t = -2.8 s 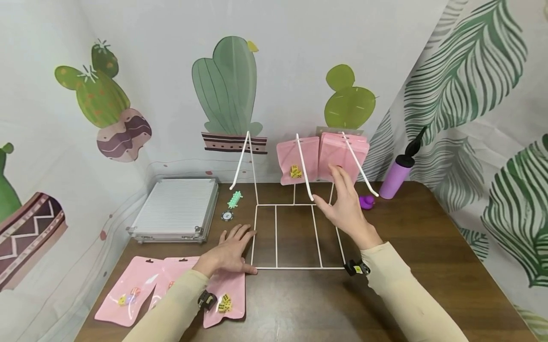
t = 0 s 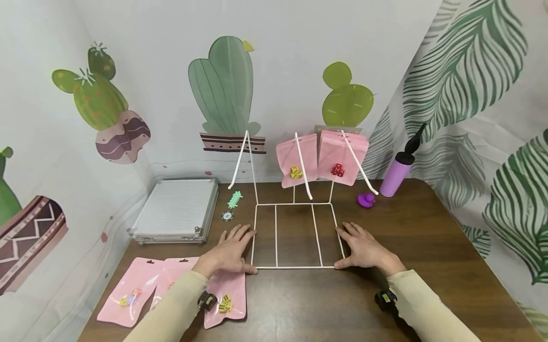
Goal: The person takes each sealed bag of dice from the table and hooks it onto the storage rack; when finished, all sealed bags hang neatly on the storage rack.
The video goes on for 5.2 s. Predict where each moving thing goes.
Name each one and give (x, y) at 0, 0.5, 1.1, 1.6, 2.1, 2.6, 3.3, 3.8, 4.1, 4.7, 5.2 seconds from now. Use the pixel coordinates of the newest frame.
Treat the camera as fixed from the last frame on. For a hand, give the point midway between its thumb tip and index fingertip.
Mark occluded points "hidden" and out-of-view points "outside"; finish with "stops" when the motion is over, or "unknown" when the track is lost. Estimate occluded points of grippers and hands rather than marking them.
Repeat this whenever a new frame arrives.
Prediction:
pink bag of yellow dice: (226, 296) (226, 296) (226, 296) (226, 296) (229, 290) (229, 290) (232, 289) (231, 288) (231, 287) (256, 275) (278, 262)
left hand: (258, 251) (248, 247) (231, 264) (227, 275) (228, 277) (225, 276) (227, 274) (227, 273) (226, 271) (251, 259) (272, 247)

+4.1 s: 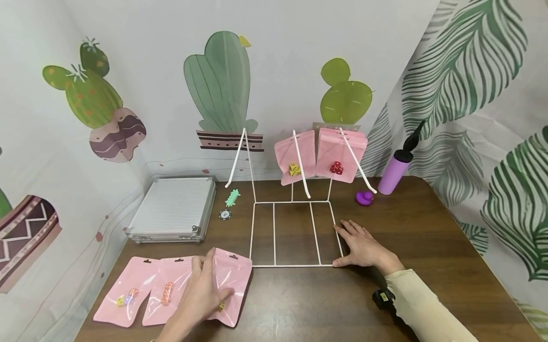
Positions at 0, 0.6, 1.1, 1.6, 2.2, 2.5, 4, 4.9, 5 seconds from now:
pink bag of yellow dice: (229, 286) (254, 274) (276, 262) (293, 248) (302, 231) (302, 228) (297, 157) stops
left hand: (224, 270) (249, 258) (270, 246) (287, 233) (292, 215) (293, 211) (287, 148) (286, 169) (286, 174)

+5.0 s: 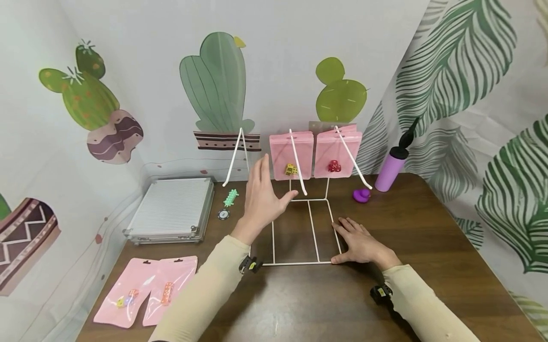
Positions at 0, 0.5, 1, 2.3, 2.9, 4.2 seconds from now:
left hand: (283, 173) (276, 200) (249, 237) (188, 277) (184, 276) (172, 275)

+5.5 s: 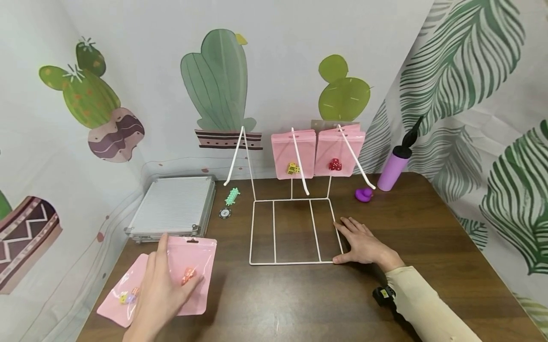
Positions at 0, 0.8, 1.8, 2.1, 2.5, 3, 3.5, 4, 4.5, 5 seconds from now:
pink bag of orange dice: (188, 275) (210, 249) (222, 222) (222, 220) (226, 216) (229, 211) (239, 168) (242, 153) stops
left hand: (182, 257) (203, 233) (214, 204) (215, 200) (219, 196) (222, 191) (233, 154) (236, 140) (234, 146) (226, 155)

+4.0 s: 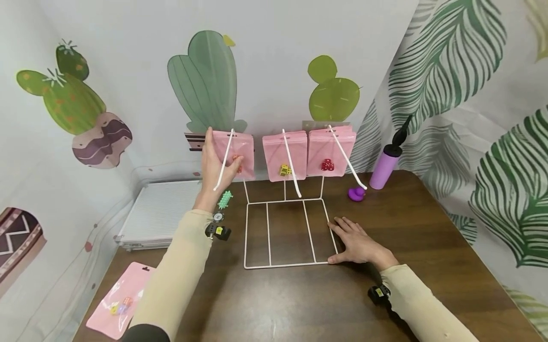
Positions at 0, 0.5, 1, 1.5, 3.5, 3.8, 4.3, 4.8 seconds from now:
left hand: (227, 142) (225, 148) (217, 158) (204, 176) (137, 273) (135, 277) (131, 280) (130, 282)

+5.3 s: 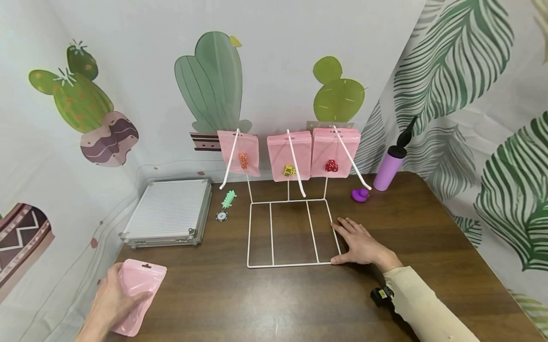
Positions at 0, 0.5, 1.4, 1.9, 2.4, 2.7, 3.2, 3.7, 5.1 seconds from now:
pink bag of multicolored dice: (136, 296) (136, 297) (156, 272) (168, 258) (174, 247) (180, 237) (203, 220) (213, 215) hidden
left hand: (134, 280) (132, 279) (153, 255) (169, 239) (184, 226) (195, 216) (209, 201) (215, 195) unknown

